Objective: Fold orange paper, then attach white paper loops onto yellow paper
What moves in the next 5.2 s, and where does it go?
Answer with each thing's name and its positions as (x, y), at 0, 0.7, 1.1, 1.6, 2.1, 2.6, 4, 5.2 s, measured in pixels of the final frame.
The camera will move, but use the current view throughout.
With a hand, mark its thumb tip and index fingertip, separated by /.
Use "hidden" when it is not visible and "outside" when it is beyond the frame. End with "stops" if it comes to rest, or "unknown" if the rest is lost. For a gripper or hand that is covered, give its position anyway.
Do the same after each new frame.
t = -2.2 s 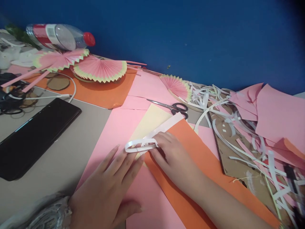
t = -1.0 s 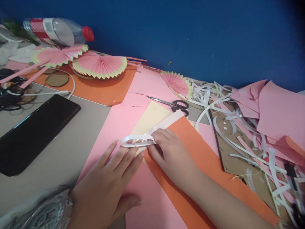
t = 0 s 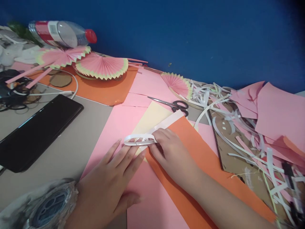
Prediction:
orange paper sheet with white edge: (202, 170) (202, 170) (201, 170) (201, 170) (202, 171) (204, 176) stops
left hand: (145, 191)/(144, 153) (145, 191)/(144, 155) (145, 192)/(144, 155) (144, 192)/(145, 154) (145, 191)/(144, 156) (143, 184)/(145, 152) (137, 188)/(144, 155) (140, 195)/(144, 155)

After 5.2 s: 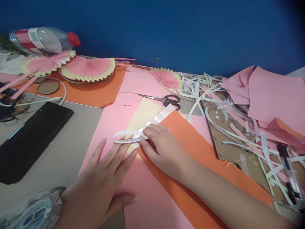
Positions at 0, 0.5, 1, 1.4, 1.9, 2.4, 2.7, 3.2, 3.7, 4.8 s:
looped white paper strip: (130, 137) (130, 137) (130, 137) (130, 138) (130, 138) (130, 139) (130, 139) (131, 139) (131, 140) (137, 134)
right hand: (144, 139)/(146, 145) (143, 139)/(146, 145) (143, 139)/(146, 145) (143, 139)/(146, 144) (143, 139)/(147, 144) (142, 141)/(145, 144) (139, 143)/(146, 145) (147, 139)/(147, 145) (146, 139)/(147, 142) (151, 132)/(154, 137)

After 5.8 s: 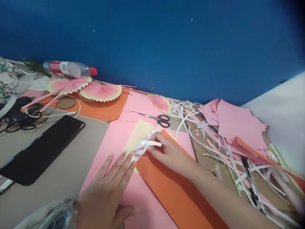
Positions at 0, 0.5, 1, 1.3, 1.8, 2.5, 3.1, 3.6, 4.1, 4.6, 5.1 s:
orange paper sheet with white edge: (181, 184) (182, 178) (177, 172) (176, 169) (174, 167) (176, 171) (189, 183) (182, 179) (178, 176) (179, 180) (178, 183)
looped white paper strip: (149, 145) (149, 143) (151, 143) (153, 144) (152, 145) (150, 146) (153, 144) (151, 143) (150, 144) (152, 142) (158, 140)
left hand: (136, 201)/(137, 163) (142, 192)/(143, 157) (139, 190)/(142, 156) (139, 187)/(142, 155) (141, 189)/(142, 156) (142, 191)/(143, 156) (155, 185)/(151, 151) (155, 192)/(149, 150) (159, 192)/(148, 150) (156, 184)/(151, 147) (156, 192)/(149, 150)
right hand: (152, 147)/(153, 148) (157, 143)/(146, 137) (153, 144)/(152, 145) (156, 146)/(153, 146) (154, 146)/(153, 146) (154, 144)/(154, 146) (157, 145)/(158, 147) (155, 144)/(154, 145) (155, 145)/(155, 146) (157, 144)/(153, 143) (165, 141)/(152, 135)

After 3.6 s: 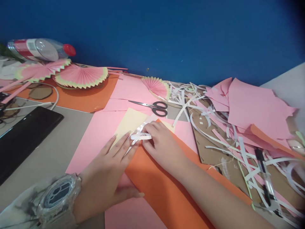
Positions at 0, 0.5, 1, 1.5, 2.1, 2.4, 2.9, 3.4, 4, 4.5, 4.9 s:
orange paper sheet with white edge: (175, 179) (171, 177) (172, 182) (169, 186) (165, 188) (161, 182) (160, 176) (159, 179) (156, 191) (154, 185) (154, 186)
looped white paper strip: (141, 135) (140, 137) (142, 134) (148, 133) (145, 136) (143, 137) (142, 139) (141, 139) (140, 141) (139, 143) (139, 145)
pale yellow paper sheet: (128, 124) (128, 124) (128, 124) (123, 128) (119, 130) (119, 130) (120, 129) (120, 129) (112, 135) stops
left hand: (141, 195)/(138, 145) (146, 195)/(138, 144) (143, 185)/(141, 140) (142, 196)/(137, 145) (141, 185)/(138, 144) (141, 184)/(138, 142) (141, 183)/(137, 145) (141, 182)/(138, 144) (140, 193)/(139, 149) stops
right hand: (145, 137)/(144, 138) (146, 138)/(145, 139) (148, 136)/(144, 137) (157, 133)/(140, 127) (145, 139)/(141, 142) (148, 140)/(145, 141) (146, 139)/(144, 140) (146, 140)/(143, 140) (140, 144)/(139, 148) (141, 144)/(139, 145) (139, 143)/(140, 145)

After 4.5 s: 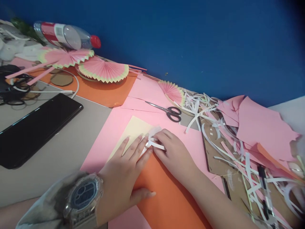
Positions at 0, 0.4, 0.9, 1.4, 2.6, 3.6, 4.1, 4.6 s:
looped white paper strip: (155, 144) (155, 146) (162, 137) (164, 138) (163, 136) (165, 137) (165, 134) (166, 134)
left hand: (158, 191)/(152, 148) (157, 190)/(150, 148) (157, 190)/(156, 144) (156, 190)/(156, 143) (161, 182)/(159, 139) (156, 173)/(157, 139) unknown
right hand: (156, 145)/(156, 146) (155, 144)/(156, 146) (161, 139)/(160, 141) (162, 138)/(161, 141) (163, 138)/(164, 142) (161, 137)/(162, 137) (164, 137)/(161, 131) (162, 136)/(164, 131)

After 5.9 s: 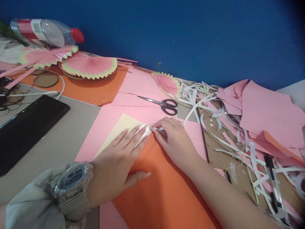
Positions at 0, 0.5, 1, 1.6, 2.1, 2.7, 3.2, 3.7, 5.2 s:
orange paper sheet with white edge: (161, 182) (162, 182) (173, 195) (192, 220) (188, 213) (188, 214) (197, 198) (189, 194) (190, 198)
looped white paper strip: (157, 128) (159, 127) (164, 126) (178, 130) (180, 136) (179, 138) (167, 119) (163, 112) (164, 120)
black-handled scissors: (161, 104) (161, 104) (161, 104) (161, 104) (162, 103) (174, 116) (204, 137) (200, 142) (179, 135)
left hand: (148, 171)/(150, 135) (148, 173)/(153, 140) (148, 156)/(148, 126) (168, 144)/(152, 146) (164, 141)/(149, 146) (166, 142)/(150, 149) (159, 126)/(148, 135) (158, 124)/(148, 135) (157, 126)/(144, 135)
right hand: (155, 129)/(152, 132) (157, 128)/(154, 129) (161, 127)/(159, 128) (175, 131)/(167, 127) (181, 111)/(171, 102) (183, 124)/(185, 124) (224, 159)/(211, 151) (235, 165)/(207, 156) (187, 151)/(192, 148)

